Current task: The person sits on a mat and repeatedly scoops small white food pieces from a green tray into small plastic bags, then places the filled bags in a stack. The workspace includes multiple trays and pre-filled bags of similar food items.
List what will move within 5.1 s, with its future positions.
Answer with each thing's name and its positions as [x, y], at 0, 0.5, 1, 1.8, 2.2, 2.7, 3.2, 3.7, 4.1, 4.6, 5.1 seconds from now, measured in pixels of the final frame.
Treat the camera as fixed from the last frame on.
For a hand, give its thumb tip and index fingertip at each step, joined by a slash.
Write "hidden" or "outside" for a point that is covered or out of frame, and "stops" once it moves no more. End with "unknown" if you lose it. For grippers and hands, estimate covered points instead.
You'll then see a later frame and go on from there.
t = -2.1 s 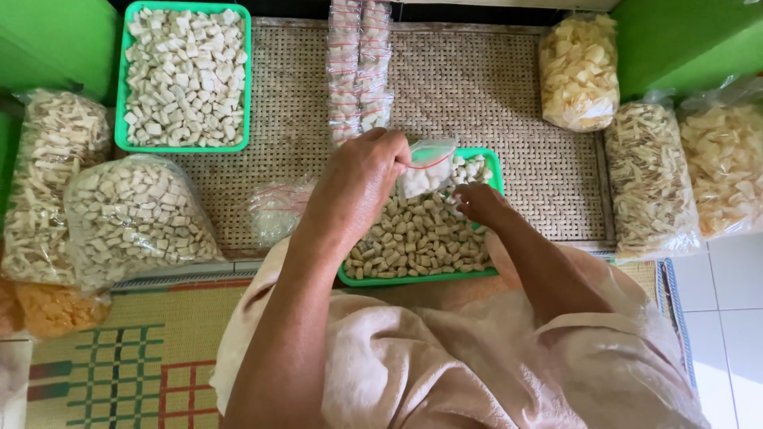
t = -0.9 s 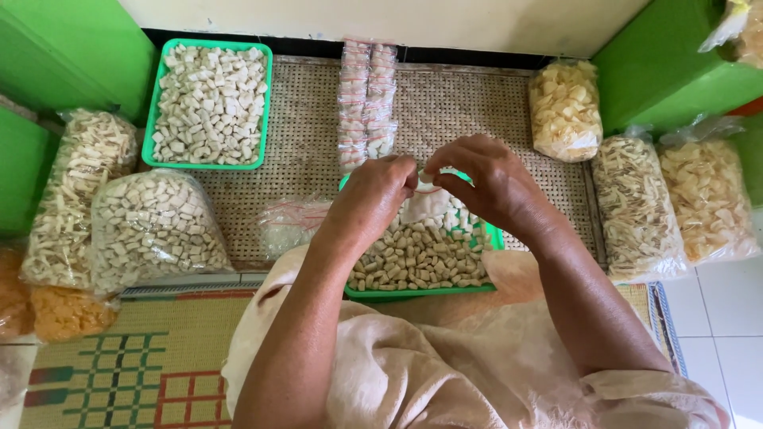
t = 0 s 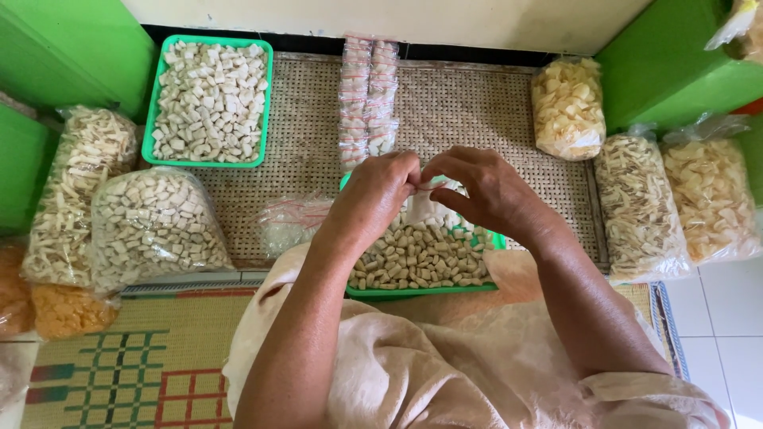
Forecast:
small clear zip bag with red seal: [422, 203] [432, 211] [433, 215] [446, 184] [433, 164] [383, 188] [379, 193] [387, 151] stops
left hand: [411, 192]/[412, 191] [410, 204]/[418, 195] [410, 203]/[416, 199] [417, 170]/[417, 147] [290, 147]/[259, 111] [224, 203]/[184, 182] [219, 207]/[176, 195] [219, 165]/[185, 152] [316, 223]/[322, 209] [342, 222]/[335, 227] [320, 229]/[325, 234]
right hand: [429, 193]/[422, 181] [428, 198]/[432, 194] [423, 201]/[431, 195] [463, 170]/[463, 167] [445, 154]/[447, 148] [391, 184]/[392, 184] [376, 186]/[377, 181] [458, 196]/[446, 191] [554, 245]/[538, 229] [565, 258]/[549, 241] [556, 246]/[541, 231]

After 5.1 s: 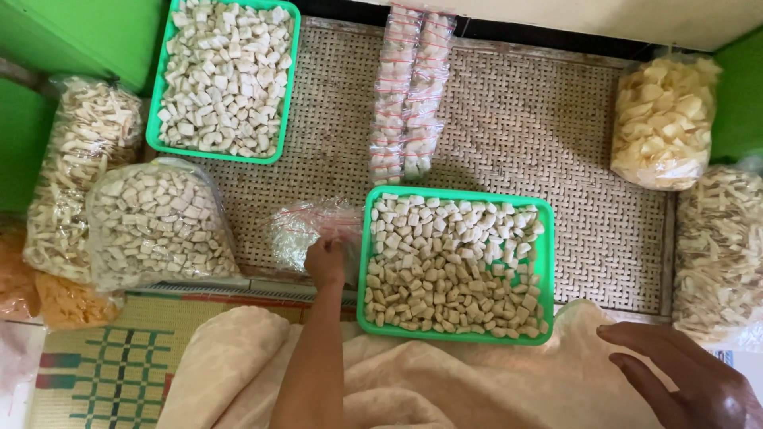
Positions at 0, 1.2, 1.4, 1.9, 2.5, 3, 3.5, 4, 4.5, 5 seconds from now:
small clear zip bag with red seal: [330, 232] [407, 219] [471, 264] [527, 278] [536, 292] [521, 284] [516, 286] [514, 263] [490, 253] [514, 267]
small white food piece: hidden hidden hidden hidden hidden hidden hidden hidden [504, 245] [550, 220]
left hand: [335, 241]/[340, 246] [409, 238]/[385, 231] [453, 241]/[425, 251] [522, 283]/[524, 274] [504, 279]/[520, 261] [506, 272]/[509, 270] [479, 284]/[496, 283] [473, 264]/[476, 268] [458, 249]/[462, 253] [476, 259]/[482, 264]
right hand: [621, 360]/[603, 334] [556, 357]/[547, 331] [541, 328]/[532, 293] [528, 294]/[521, 272] [549, 286]/[534, 282] [543, 279]/[541, 273] [536, 281]/[529, 270] [519, 255]/[514, 248] [506, 273]/[501, 262] [555, 228]/[562, 210]

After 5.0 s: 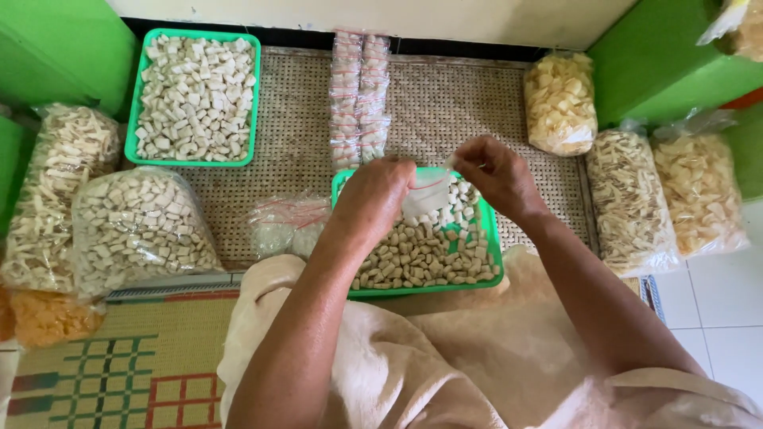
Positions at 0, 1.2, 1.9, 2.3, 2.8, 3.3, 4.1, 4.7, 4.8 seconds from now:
small clear zip bag with red seal: [427, 192] [443, 199] [438, 204] [442, 203] [440, 202] [436, 201] [430, 189] [428, 196] [427, 199]
small white food piece: hidden hidden hidden hidden hidden hidden [466, 244] [463, 188] [474, 169]
left hand: [400, 192]/[403, 193] [423, 204]/[419, 206] [413, 197]/[410, 198] [417, 201]/[415, 201] [416, 198]/[413, 200] [410, 196]/[409, 197] [403, 190]/[403, 191] [399, 198]/[399, 204] [398, 197]/[400, 203]
right hand: [455, 166]/[457, 152] [433, 212]/[435, 198] [443, 208]/[439, 207] [442, 213]/[436, 205] [443, 224]/[438, 217] [441, 220]/[435, 206] [476, 267]/[465, 256] [460, 194]/[460, 178] [472, 177]/[475, 158]

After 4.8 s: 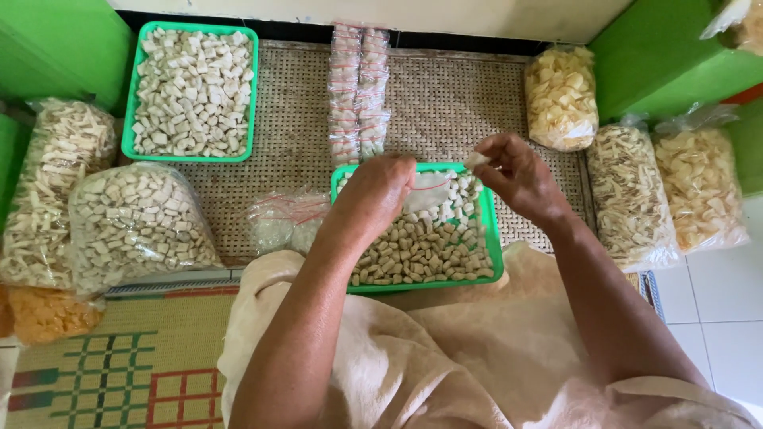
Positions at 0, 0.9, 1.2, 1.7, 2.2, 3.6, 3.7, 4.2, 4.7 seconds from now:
small clear zip bag with red seal: [428, 191] [430, 209] [431, 210] [421, 190] [422, 188] [425, 189] [422, 192] [427, 205] [435, 193]
small white food piece: hidden hidden hidden hidden hidden [446, 200] [454, 172] [427, 182] hidden
left hand: [399, 189]/[401, 194] [406, 202]/[410, 205] [409, 204]/[412, 207] [396, 185]/[396, 190] [395, 187]/[395, 192] [395, 189]/[396, 192] [397, 188]/[397, 193] [411, 198]/[412, 197] [414, 189]/[410, 189]
right hand: [474, 168]/[477, 149] [454, 201]/[436, 201] [449, 213]/[430, 205] [470, 239]/[468, 241] [462, 219]/[443, 210] [448, 193]/[452, 188] [463, 173]/[465, 158] [430, 186]/[435, 177] [454, 211]/[450, 189]

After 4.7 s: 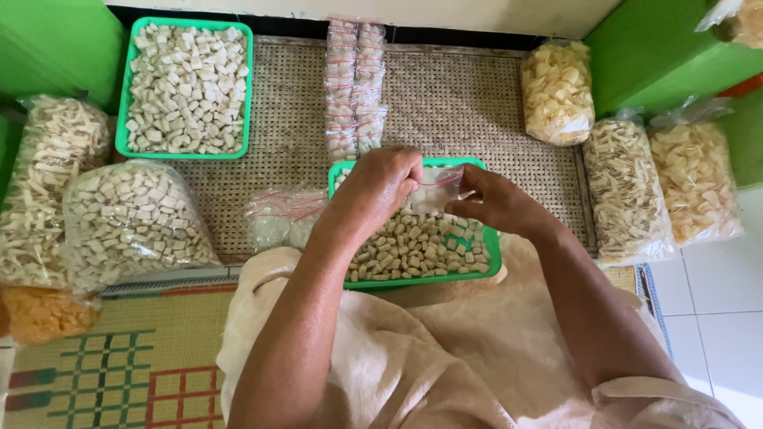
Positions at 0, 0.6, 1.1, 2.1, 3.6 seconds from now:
small clear zip bag with red seal: [435, 191] [432, 189] [435, 193] [418, 169] [417, 200]
left hand: [414, 187]/[410, 187] [413, 188]/[409, 187] [410, 185]/[409, 185] [392, 167]/[393, 171] [398, 196]/[403, 194]
right hand: [454, 208]/[450, 186] [438, 206]/[441, 185] [437, 206]/[445, 192] [451, 236]/[451, 230] [425, 181]/[426, 180]

